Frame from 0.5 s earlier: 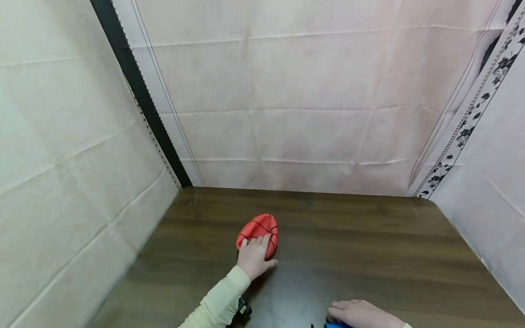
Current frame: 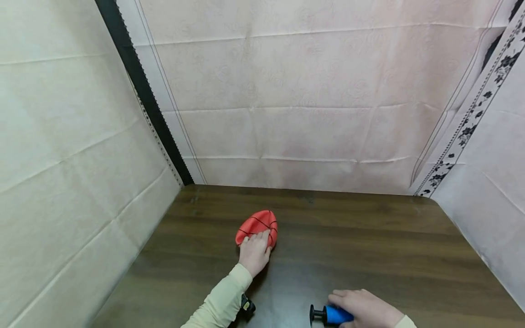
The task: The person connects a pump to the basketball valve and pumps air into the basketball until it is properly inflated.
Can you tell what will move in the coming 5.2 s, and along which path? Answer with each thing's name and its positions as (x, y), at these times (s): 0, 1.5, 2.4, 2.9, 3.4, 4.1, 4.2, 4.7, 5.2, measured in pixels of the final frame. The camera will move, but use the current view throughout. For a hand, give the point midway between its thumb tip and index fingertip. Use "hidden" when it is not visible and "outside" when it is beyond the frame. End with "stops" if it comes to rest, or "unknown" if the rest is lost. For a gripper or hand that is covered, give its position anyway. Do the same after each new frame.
small orange basketball: (258, 230) (294, 245) (290, 247) stops
blue hand pump with black plunger: (339, 315) (334, 241) (323, 236) (310, 232) (308, 220) (304, 215) stops
left hand: (268, 239) (288, 237) (290, 236) (288, 239) stops
right hand: (330, 320) (327, 241) (315, 230) (304, 229) (306, 215) (307, 212) (308, 212) (304, 218) (301, 217)

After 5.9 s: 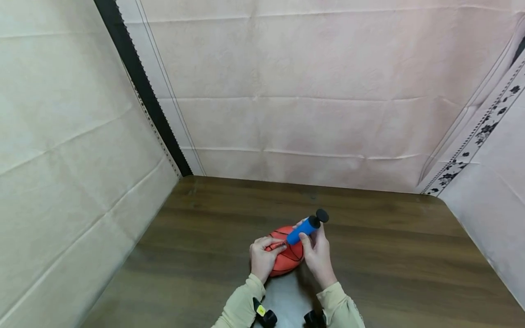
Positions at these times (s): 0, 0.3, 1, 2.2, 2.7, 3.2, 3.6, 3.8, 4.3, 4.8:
small orange basketball: (285, 251) (283, 252) (272, 233) (258, 242) stops
blue hand pump with black plunger: (303, 231) (300, 232) (306, 235) (304, 260) (299, 250) (301, 253) (302, 255) (298, 252) stops
left hand: (284, 242) (283, 242) (276, 234) (311, 259) (304, 251) (307, 254) (308, 255) (305, 252) stops
right hand: (300, 225) (297, 227) (320, 231) (315, 257) (350, 250) (340, 251) (320, 251) (328, 251) (349, 255) (318, 250)

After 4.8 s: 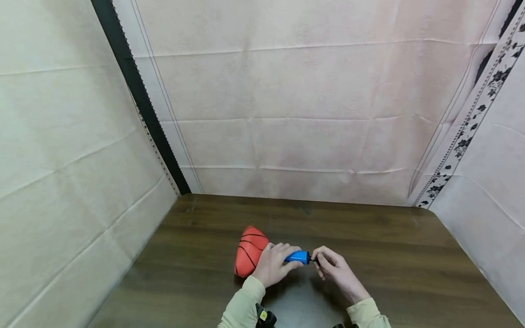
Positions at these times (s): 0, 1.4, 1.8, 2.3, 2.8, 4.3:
blue hand pump with black plunger: (294, 257) (288, 258) (289, 259) (281, 252) (280, 255) (283, 261)
left hand: (300, 257) (296, 258) (296, 259) (289, 253) (288, 254) (291, 263)
right hand: (313, 258) (306, 261) (308, 264) (337, 259) (335, 262) (303, 271)

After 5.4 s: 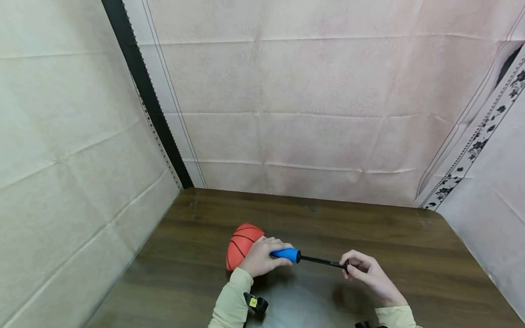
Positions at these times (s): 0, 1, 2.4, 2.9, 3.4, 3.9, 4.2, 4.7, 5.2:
right hand: (341, 267) (308, 259) (339, 263) (315, 258) (305, 264) (338, 258) (337, 263) (326, 264) (301, 270)

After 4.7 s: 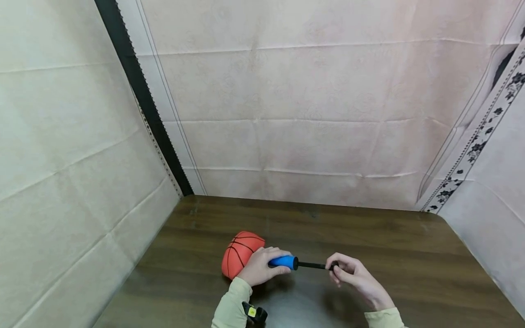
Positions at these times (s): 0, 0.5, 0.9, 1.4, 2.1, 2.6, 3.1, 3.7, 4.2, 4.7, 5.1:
blue hand pump with black plunger: (281, 261) (284, 267) (284, 266) (281, 266) (276, 264) (274, 267) (277, 270) (277, 272) (273, 263) stops
left hand: (288, 263) (293, 269) (293, 268) (288, 269) (284, 264) (283, 268) (284, 273) (284, 275) (280, 264) (283, 265) (284, 267)
right hand: (327, 270) (302, 276) (300, 275) (308, 277) (329, 275) (293, 275) (293, 281) (296, 285) (328, 279) (292, 270) (291, 272)

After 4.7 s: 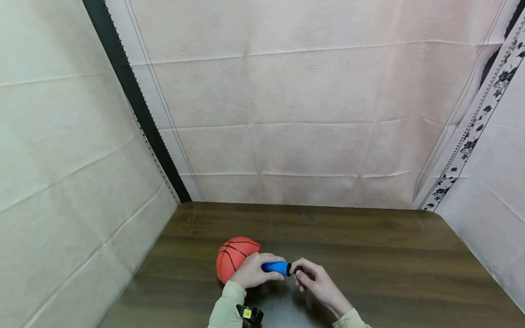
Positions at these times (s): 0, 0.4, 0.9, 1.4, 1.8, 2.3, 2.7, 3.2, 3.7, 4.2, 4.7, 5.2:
right hand: (292, 273) (292, 275) (291, 281) (324, 283) (325, 286) (323, 282) (300, 272) (296, 279) (304, 281) (319, 270) (293, 268) (320, 270)

